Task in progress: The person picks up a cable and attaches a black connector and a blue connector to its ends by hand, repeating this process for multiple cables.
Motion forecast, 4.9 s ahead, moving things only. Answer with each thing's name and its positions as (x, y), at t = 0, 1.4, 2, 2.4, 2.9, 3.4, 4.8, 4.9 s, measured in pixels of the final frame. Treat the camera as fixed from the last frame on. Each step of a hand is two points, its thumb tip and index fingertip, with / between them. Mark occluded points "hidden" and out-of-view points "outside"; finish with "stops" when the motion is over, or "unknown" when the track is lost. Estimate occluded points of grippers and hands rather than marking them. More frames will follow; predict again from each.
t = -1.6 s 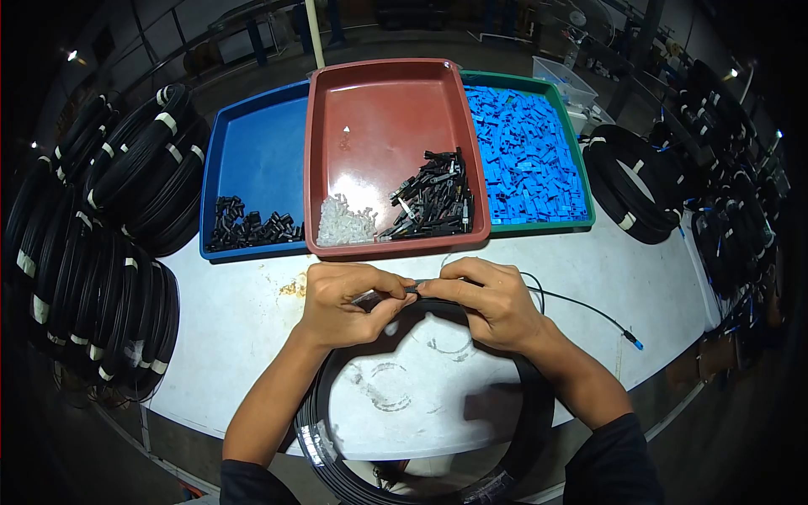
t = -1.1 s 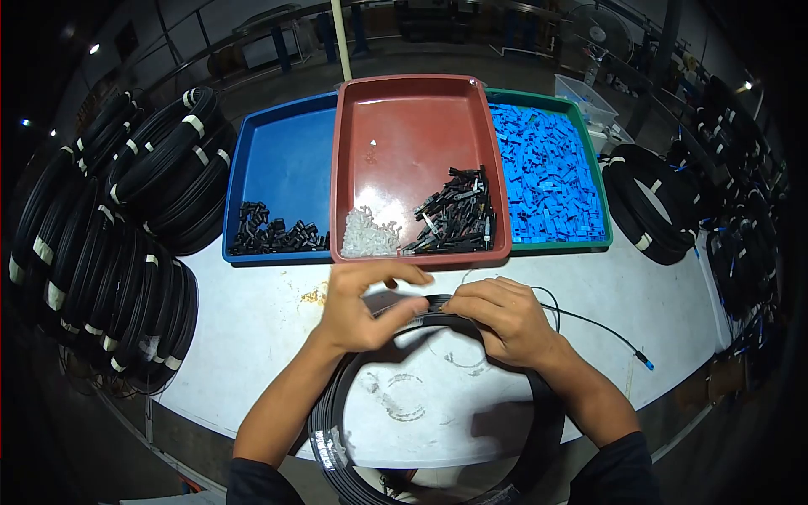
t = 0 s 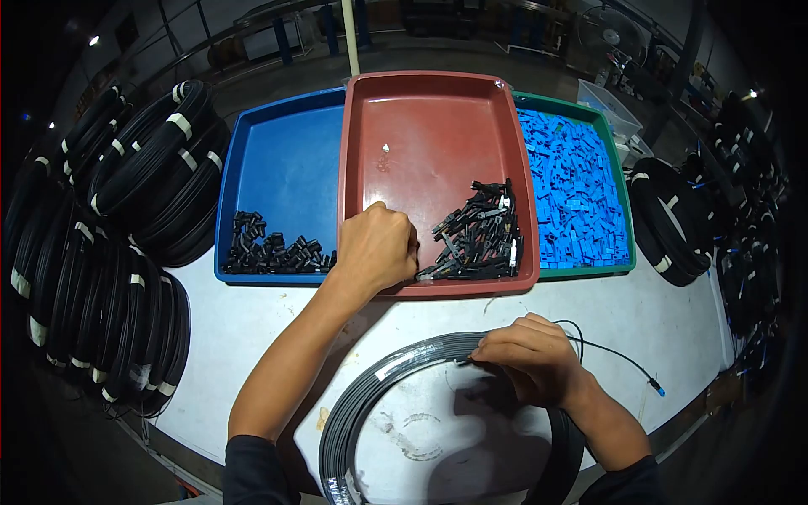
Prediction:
coiled black cable: (451, 436) (463, 465) (461, 465) (461, 465) (462, 464) (470, 461) (522, 405) (520, 404)
black connector body: (471, 359) (479, 339) (474, 347) (480, 350) (478, 366) (468, 361) hidden hidden
left hand: (400, 248)/(404, 243) (455, 343)/(457, 335) (459, 346)/(465, 325) (463, 361)/(463, 343) (461, 370)/(466, 367) (457, 364)/(456, 355) (586, 257)/(589, 249) (586, 248)/(588, 242)
right hand: (499, 363)/(479, 357) (509, 346)/(498, 338) (510, 351)/(491, 345) (509, 349)/(502, 342) (512, 369)/(496, 372) (507, 372)/(485, 361) (491, 362)/(489, 348) (490, 365)/(486, 350)

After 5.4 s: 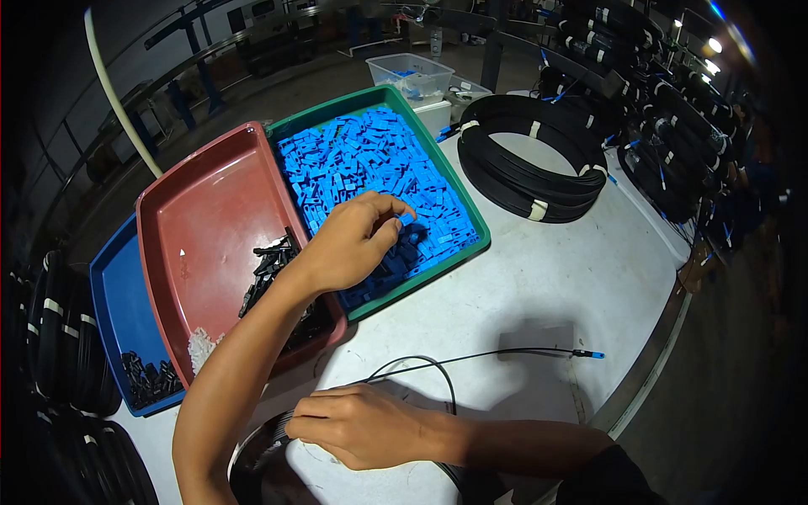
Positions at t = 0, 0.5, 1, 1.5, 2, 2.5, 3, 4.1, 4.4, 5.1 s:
coiled black cable: (364, 470) outside outside outside outside outside outside outside outside outside
black connector body: hidden hidden (285, 436) (280, 440) (293, 457) (292, 449) (287, 449) (283, 436) (283, 439) (289, 444)
blue connector housing: hidden (286, 346) (247, 423) (258, 440) (259, 446) (261, 452) (262, 458) (244, 439) (263, 443) (278, 451)
left hand: (398, 228)/(406, 216) (291, 359)/(281, 337) (260, 433)/(245, 414) (275, 447)/(266, 435) (285, 466)/(279, 459) (282, 458)/(277, 452) (280, 457)/(275, 450) (257, 448)/(245, 432) (265, 447)/(256, 434) (281, 462)/(272, 458)
right hand: (314, 438)/(295, 429) (304, 442)/(300, 435) (305, 436)/(297, 431) (311, 444)/(287, 440) (327, 452)/(291, 453) (331, 447)/(294, 451) (324, 449)/(289, 452) (322, 440)/(291, 442) (320, 440)/(289, 444) (299, 444)/(299, 431)

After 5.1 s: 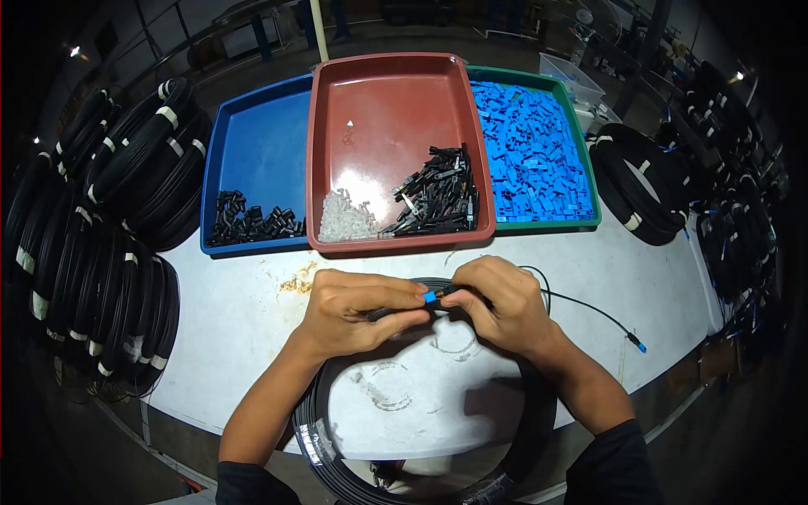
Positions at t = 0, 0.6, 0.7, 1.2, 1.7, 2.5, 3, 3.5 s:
blue connector housing: (428, 298) (415, 301) (412, 303) (418, 306) (414, 305) (404, 315) hidden hidden
left hand: (422, 311)/(419, 303) (413, 306)/(417, 272) (412, 307)/(416, 277) (423, 309)/(419, 280) (419, 304)/(419, 288) (431, 318)/(432, 306) stops
right hand: (447, 299)/(460, 283) (449, 306)/(458, 294) (446, 309)/(455, 300) (466, 308)/(455, 307) (468, 302)/(457, 301) (452, 318)/(458, 319) (447, 318)/(451, 311) (452, 315)/(451, 309)

